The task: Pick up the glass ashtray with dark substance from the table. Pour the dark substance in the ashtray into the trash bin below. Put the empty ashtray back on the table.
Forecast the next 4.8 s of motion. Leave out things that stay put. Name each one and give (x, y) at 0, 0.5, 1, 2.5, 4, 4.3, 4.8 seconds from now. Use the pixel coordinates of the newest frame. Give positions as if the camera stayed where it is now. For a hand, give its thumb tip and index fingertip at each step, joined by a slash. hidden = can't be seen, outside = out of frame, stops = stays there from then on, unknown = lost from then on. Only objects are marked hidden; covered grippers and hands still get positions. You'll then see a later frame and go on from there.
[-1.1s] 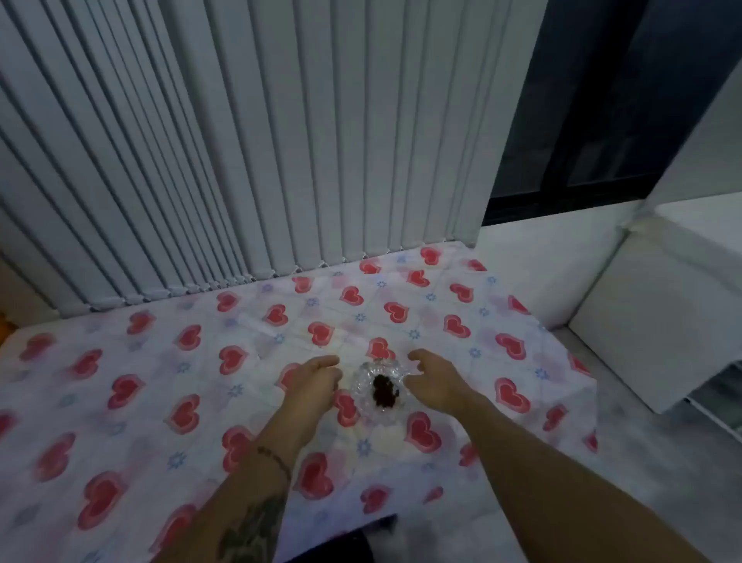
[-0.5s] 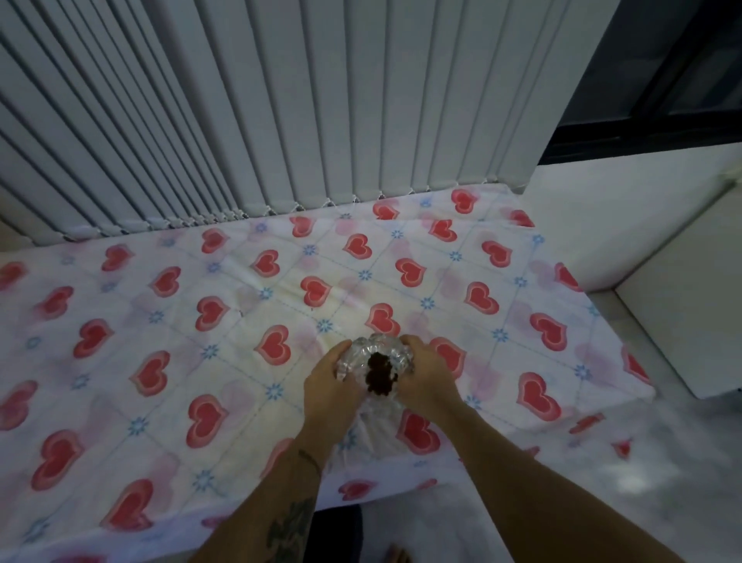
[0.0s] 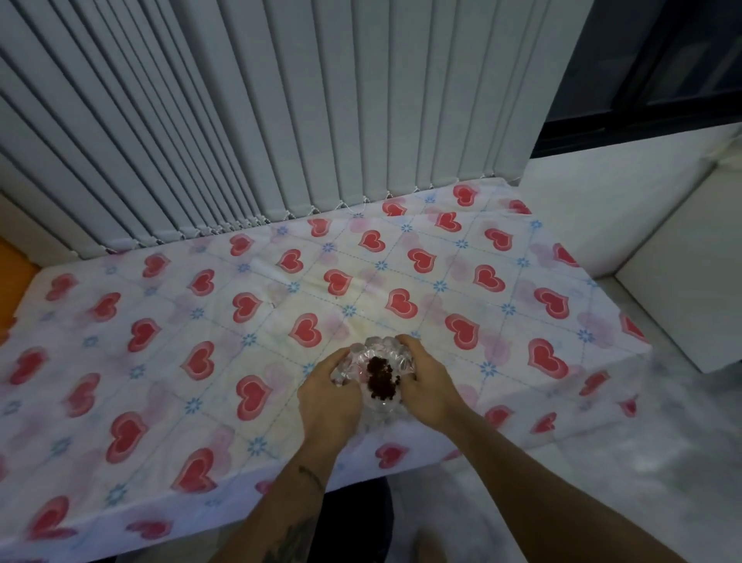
clear glass ashtray: (377, 374) (247, 546) outside (318, 532) (309, 528) (305, 530) (307, 538)
left hand: (350, 381)/(353, 348) (195, 544)/(213, 489) outside (279, 532)/(278, 504) (293, 520)/(302, 510) (294, 529)/(301, 506) (289, 537)/(301, 506)
right hand: (405, 373)/(391, 342) (298, 546)/(295, 478) outside (326, 530)/(324, 498) (317, 537)/(312, 519) (322, 542)/(311, 516) (320, 545)/(315, 520)

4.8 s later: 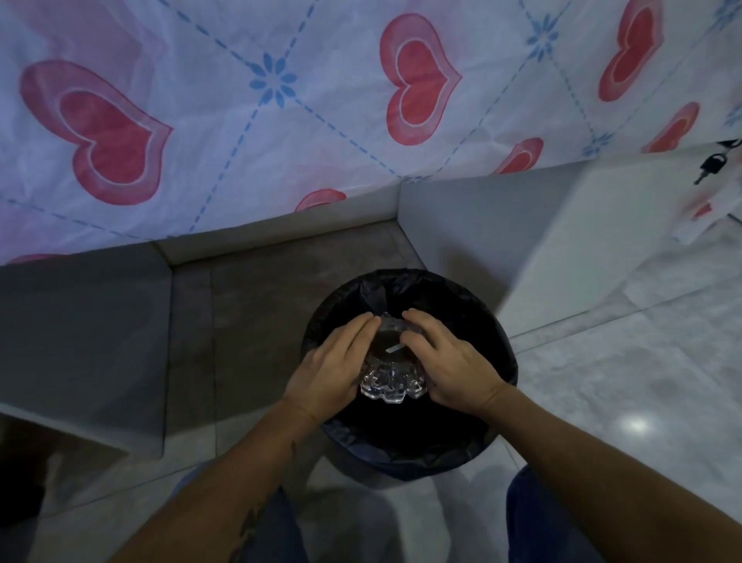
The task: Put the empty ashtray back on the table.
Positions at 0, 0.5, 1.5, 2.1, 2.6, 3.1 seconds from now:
clear glass ashtray: (391, 364) (394, 358) (433, 344) hidden outside outside
left hand: (358, 367)/(374, 319) (356, 360)/(378, 308) (395, 316)/(398, 293) unknown
right hand: (416, 370)/(401, 336) (419, 362)/(402, 326) (462, 326)/(449, 286) outside outside outside

